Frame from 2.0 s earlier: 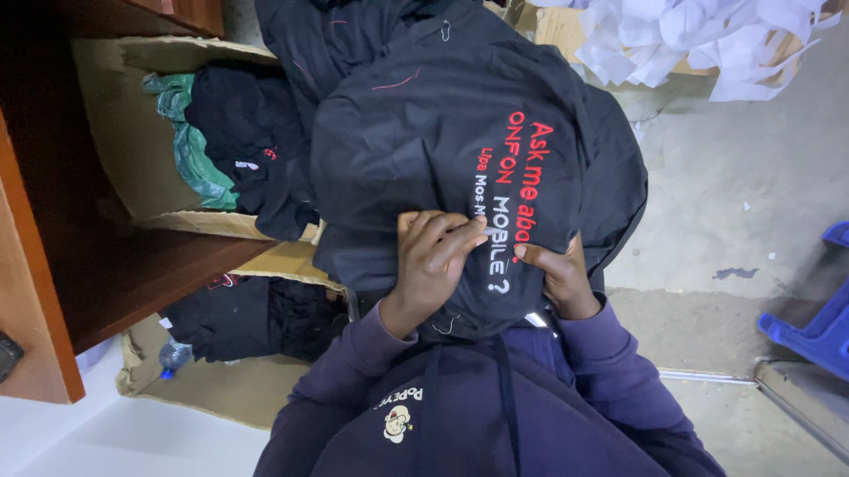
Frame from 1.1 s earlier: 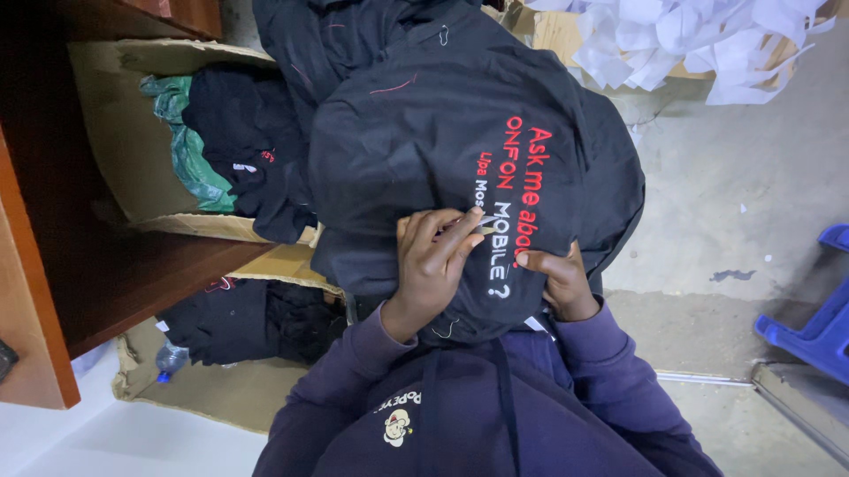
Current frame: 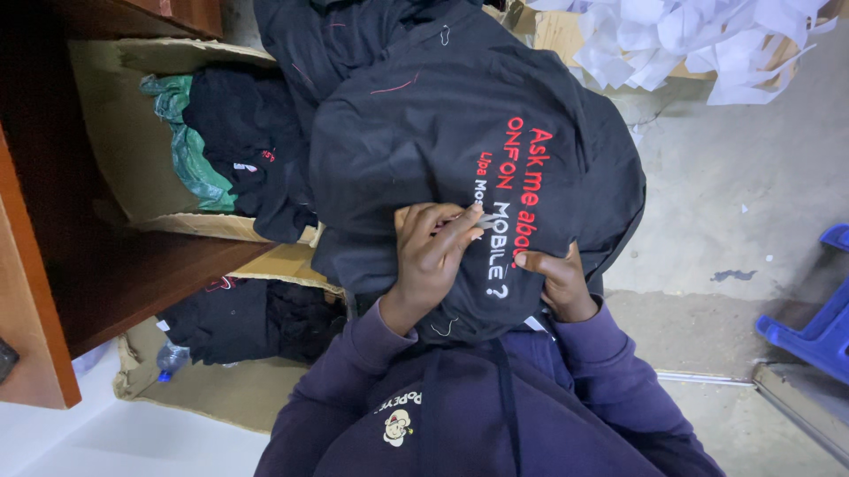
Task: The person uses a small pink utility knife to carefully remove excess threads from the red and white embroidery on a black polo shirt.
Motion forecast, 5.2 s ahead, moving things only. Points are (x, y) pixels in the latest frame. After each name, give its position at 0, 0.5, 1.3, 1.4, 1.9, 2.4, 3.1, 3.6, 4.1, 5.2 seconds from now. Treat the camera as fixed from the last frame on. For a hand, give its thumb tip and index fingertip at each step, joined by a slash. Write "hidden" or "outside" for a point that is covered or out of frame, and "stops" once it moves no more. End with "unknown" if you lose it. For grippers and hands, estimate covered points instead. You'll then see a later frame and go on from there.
small thread cutter: (482, 220) (485, 216) (510, 224) stops
left hand: (482, 237)/(484, 215) (485, 232)/(484, 212) (509, 244)/(511, 219) (509, 244)/(511, 219) (509, 244)/(511, 218) (505, 246)/(509, 218) (510, 241)/(514, 217) (503, 239)/(506, 217) (503, 242)/(506, 219) (504, 235)/(510, 215)
right hand: (514, 263)/(523, 232) (516, 265)/(522, 228) (548, 237)/(553, 202) (546, 237)/(551, 204) (542, 239)/(551, 206) (543, 237)/(550, 204) (538, 239)/(546, 208) stops

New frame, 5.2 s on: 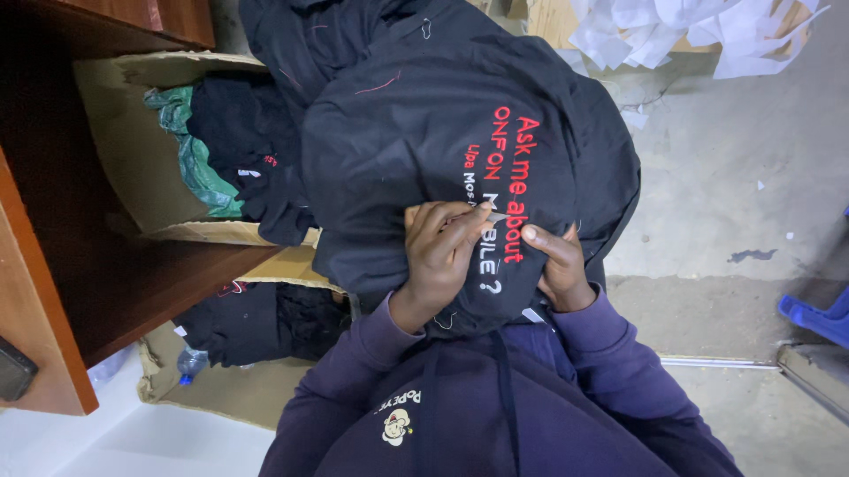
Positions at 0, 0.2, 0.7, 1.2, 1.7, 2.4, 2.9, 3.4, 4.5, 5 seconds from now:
small thread cutter: (491, 219) (487, 216) (496, 234) stops
left hand: (490, 231)/(494, 211) (488, 231)/(489, 209) (498, 250)/(496, 226) stops
right hand: (523, 236)/(534, 201) (526, 237)/(532, 202) (536, 225)/(534, 196) stops

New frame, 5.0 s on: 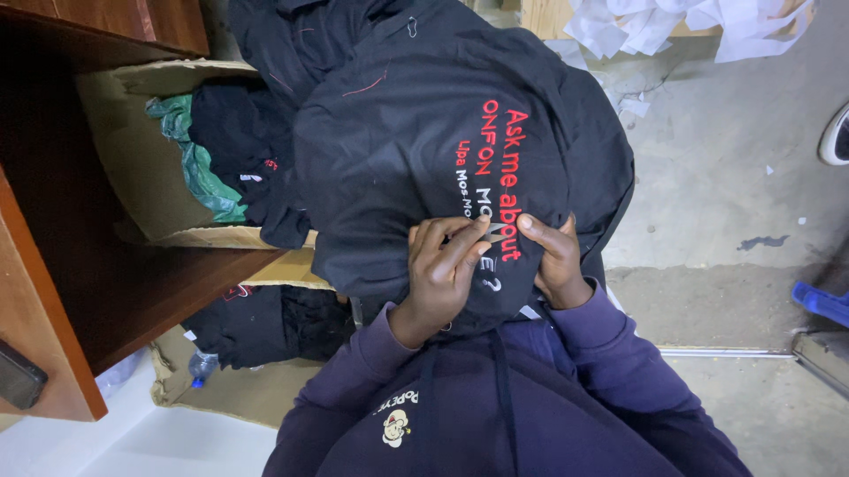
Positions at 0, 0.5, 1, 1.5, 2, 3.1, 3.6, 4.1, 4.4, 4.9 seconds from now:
small thread cutter: (488, 233) (489, 233) (491, 229) (489, 228) (486, 255) (487, 246) stops
left hand: (488, 249)/(489, 223) (489, 250)/(489, 225) (491, 245)/(490, 224) (490, 238)/(490, 223) (490, 269)/(487, 245) (490, 264)/(488, 238) (491, 265)/(489, 240) (491, 259)/(490, 238) stops

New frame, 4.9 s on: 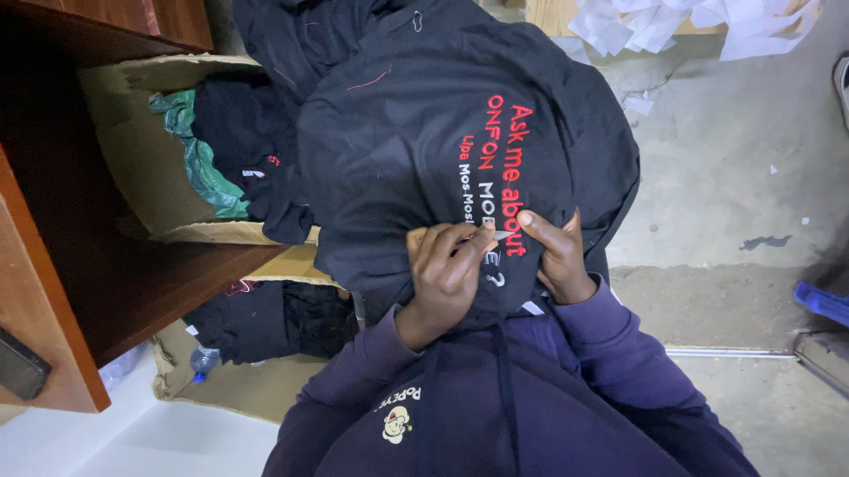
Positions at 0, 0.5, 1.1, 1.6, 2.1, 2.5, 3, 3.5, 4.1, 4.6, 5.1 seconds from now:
black embroidered polo shirt: (458, 151) (451, 151) (460, 148) (461, 150) (462, 150) (460, 154) (459, 159) (457, 170) stops
small thread cutter: (496, 235) (530, 292) (502, 190) (502, 190) (503, 193) (503, 198) (499, 204) (495, 227) (493, 220) (498, 225) (499, 225)
left hand: (497, 248)/(496, 234) (530, 307)/(524, 289) (499, 214)/(503, 186) (501, 212)/(503, 184) (500, 214)/(505, 188) (496, 212)/(504, 198) (495, 222)/(500, 200) (492, 243)/(496, 225) (493, 238)/(493, 214) (506, 240)/(497, 221) (505, 241)/(498, 221)
right hand: (522, 222)/(527, 191) (516, 178)/(526, 169) (531, 175)/(536, 165) (530, 177)/(534, 165) (529, 176)/(535, 163) (527, 182)/(533, 168) (526, 192)/(529, 177) (520, 225)/(524, 210) stops

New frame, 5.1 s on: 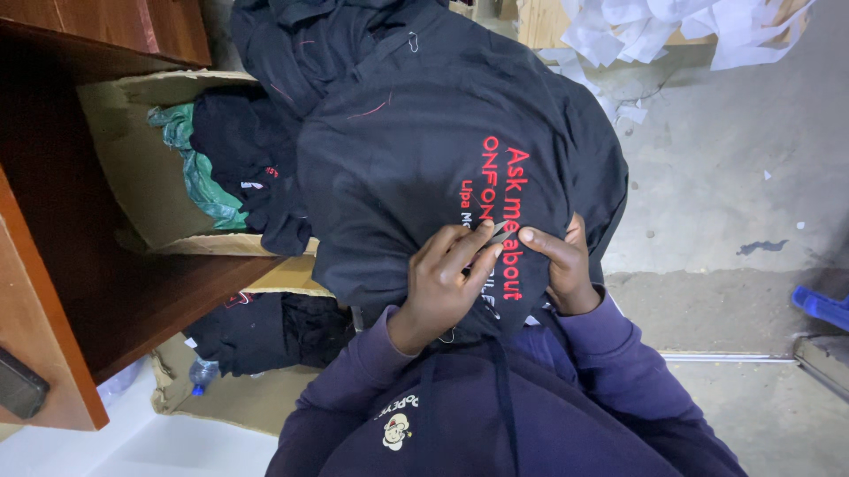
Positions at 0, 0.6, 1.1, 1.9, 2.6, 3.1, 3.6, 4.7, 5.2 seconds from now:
small thread cutter: (495, 236) (499, 233) (490, 229) (484, 234) (454, 218) (460, 227) (461, 231) (460, 223) (457, 222)
left hand: (501, 252)/(494, 232) (502, 250)/(502, 236) (492, 243)/(491, 226) (492, 251)/(484, 231) (461, 236)/(453, 217) (468, 243)/(457, 227) (465, 252)/(460, 228) (458, 236)/(461, 220) (457, 234)/(456, 217)
right hand: (519, 235)/(523, 215) (519, 237)/(521, 218) (522, 237)/(522, 209) (530, 251)/(528, 199) (537, 270)/(522, 228) (522, 277)/(499, 214) (526, 279)/(508, 228) (521, 257)/(498, 206) (524, 262)/(499, 212)

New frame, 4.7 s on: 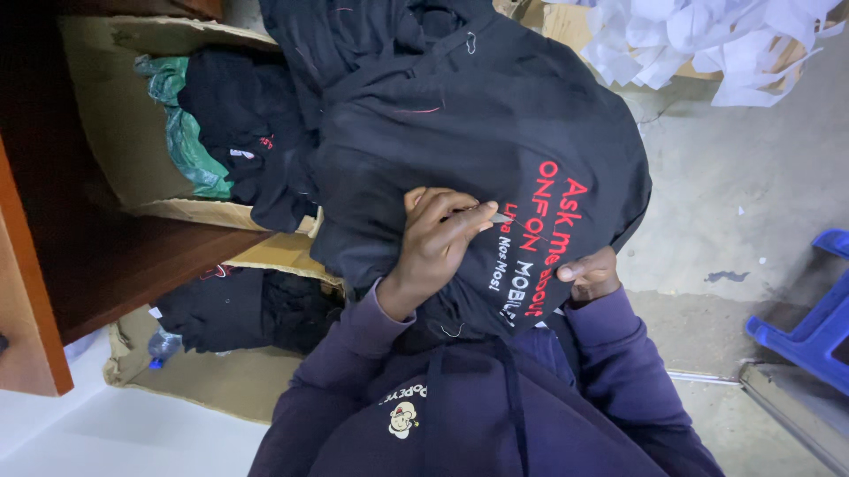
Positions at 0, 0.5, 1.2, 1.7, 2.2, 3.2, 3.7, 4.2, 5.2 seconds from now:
left hand: (491, 230)/(498, 214) (490, 228)/(495, 210) (482, 235)/(477, 213) (497, 235)/(493, 214) stops
right hand: (545, 259)/(529, 206) (546, 264)/(529, 212) (549, 275)/(532, 228) unknown

